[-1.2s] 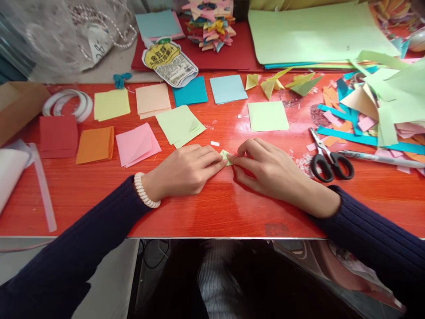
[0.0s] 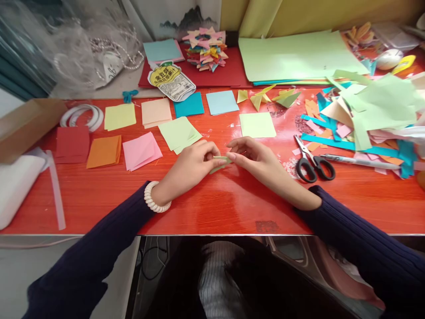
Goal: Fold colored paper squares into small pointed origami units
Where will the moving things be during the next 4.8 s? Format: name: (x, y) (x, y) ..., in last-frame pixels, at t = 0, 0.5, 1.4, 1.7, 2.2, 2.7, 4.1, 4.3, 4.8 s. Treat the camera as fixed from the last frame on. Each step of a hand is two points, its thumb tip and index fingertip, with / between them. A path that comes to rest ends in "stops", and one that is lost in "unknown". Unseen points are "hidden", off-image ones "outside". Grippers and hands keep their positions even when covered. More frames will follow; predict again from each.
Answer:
small folded light green paper unit: (220, 159) (225, 160) (221, 152) (232, 160) (226, 158) (232, 166) (226, 164) (221, 161) (222, 165)
left hand: (227, 161)/(217, 164) (232, 153)/(221, 162) (225, 150)/(221, 159) (227, 167)/(230, 167) (228, 158)/(226, 157) (225, 162)/(234, 161) (229, 161)/(225, 164) (231, 163)/(226, 164) (232, 168)/(227, 170)
right hand: (227, 157)/(227, 153) (222, 168)/(222, 176) (229, 159)/(230, 175) (233, 156)/(225, 171) (229, 159)/(221, 161) (230, 163)/(227, 173) (224, 171)/(226, 179) (224, 171)/(228, 181) (225, 173)/(228, 183)

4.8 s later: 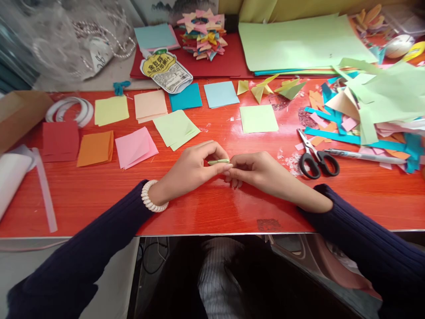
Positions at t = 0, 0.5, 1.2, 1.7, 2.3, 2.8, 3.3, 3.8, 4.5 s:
small folded light green paper unit: (221, 162) (221, 164) (221, 168) (233, 158) (228, 149) (222, 159) (219, 150) (268, 108) (285, 106)
left hand: (233, 166)/(227, 167) (236, 163)/(222, 169) (232, 158)/(215, 166) (230, 159)/(229, 153) (225, 147)/(221, 156) (227, 153)/(215, 161) (232, 152)/(215, 162) (287, 85)/(262, 112) (250, 129)/(244, 110)
right hand: (224, 170)/(228, 180) (224, 173)/(226, 182) (222, 172)/(223, 183) (236, 161)/(239, 176) (227, 160)/(229, 175) (223, 169)/(229, 181) (229, 165)/(232, 177) (310, 94)/(284, 120) (315, 92)/(304, 111)

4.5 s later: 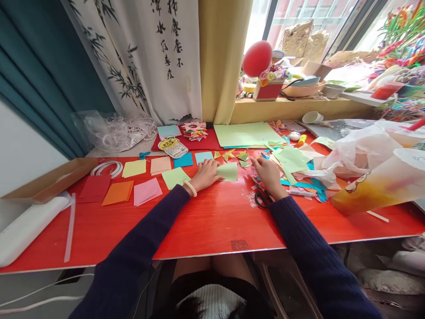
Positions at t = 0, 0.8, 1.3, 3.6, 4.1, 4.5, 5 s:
light green paper square: (228, 172) (228, 176) (225, 177) (224, 180) (224, 180) (224, 180) (220, 186)
left hand: (224, 178)/(219, 167) (225, 184)/(220, 176) (217, 183)/(215, 182) unknown
right hand: (252, 159)/(254, 167) (250, 156)/(248, 150) (235, 163)/(231, 164) (242, 250)/(240, 258) unknown

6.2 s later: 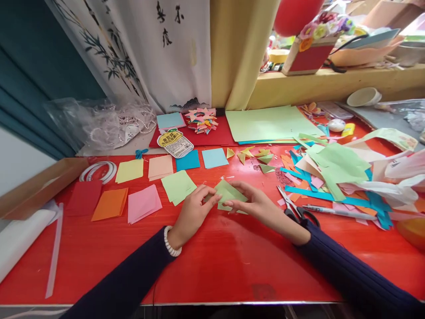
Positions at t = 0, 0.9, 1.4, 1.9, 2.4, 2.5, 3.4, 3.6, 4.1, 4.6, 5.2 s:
light green paper square: (230, 196) (224, 191) (227, 193) (228, 194) (227, 196) (228, 196) (228, 197) (229, 198) (227, 196) (223, 221) (222, 220)
left hand: (220, 194)/(218, 200) (219, 191)/(217, 194) (223, 195)/(223, 196) (223, 195)/(222, 198) (223, 195)/(222, 202) (223, 195)/(222, 203) (224, 196)/(223, 205) (225, 197)/(225, 204) (221, 195)/(218, 206) (232, 204)/(221, 211) (229, 199)/(224, 206)
right hand: (229, 199)/(225, 186) (229, 199)/(226, 186) (237, 193)/(232, 191) (235, 195)/(233, 200) (236, 195)/(234, 201) (235, 195)/(233, 201) (238, 193)/(235, 201) (239, 191)/(236, 203) (231, 199)/(229, 213) (223, 218)/(230, 230) (220, 222)/(235, 232)

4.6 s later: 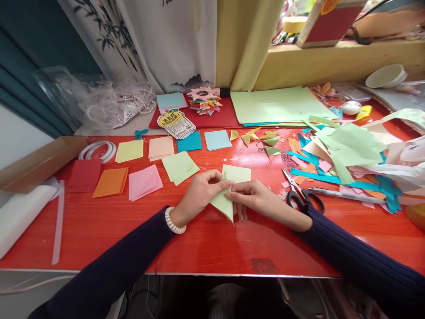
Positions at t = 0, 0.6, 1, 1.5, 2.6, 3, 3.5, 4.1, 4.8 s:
light green paper square: (224, 201) (223, 200) (219, 193) (219, 194) (229, 175) (239, 181) (223, 179) (234, 182) (228, 180)
left hand: (235, 182)/(223, 189) (231, 177)/(226, 185) (225, 171)/(223, 179) (221, 168)/(221, 172) (225, 172)/(219, 180) (238, 190)/(222, 194) (217, 164)/(213, 171) (228, 192)/(235, 195) (230, 178)/(228, 178)
right hand: (225, 194)/(232, 208) (221, 199)/(236, 210) (222, 200)/(231, 214) (223, 213)/(239, 220) (234, 175)/(234, 184) (237, 180)/(227, 167) (236, 177)/(226, 172) (240, 172)/(234, 172) (233, 181)/(230, 184)

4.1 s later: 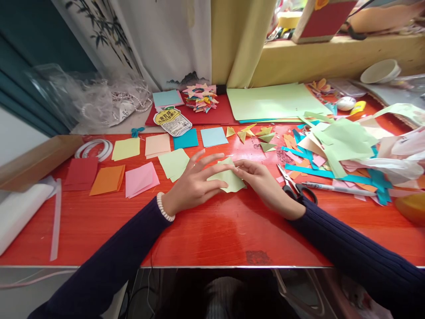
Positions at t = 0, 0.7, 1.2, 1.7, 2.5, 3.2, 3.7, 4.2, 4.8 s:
light green paper square: (228, 177) (222, 176) (222, 179) (222, 179) (225, 176) (227, 168) (222, 162) (222, 166) (226, 158)
left hand: (223, 187)/(229, 190) (224, 173)/(223, 173) (224, 170)/(223, 178) (223, 171)/(219, 180) (228, 182)/(218, 190) (231, 174)/(224, 185) (221, 168)/(217, 177) (225, 171)/(221, 178) (219, 166)/(222, 157)
right hand: (233, 168)/(228, 168) (227, 176)/(224, 180) (228, 175)/(227, 184) (227, 176)/(227, 184) (229, 174)/(229, 181) (228, 172)/(226, 190) (236, 165)/(227, 173) (235, 163)/(231, 173) (246, 152)/(237, 161)

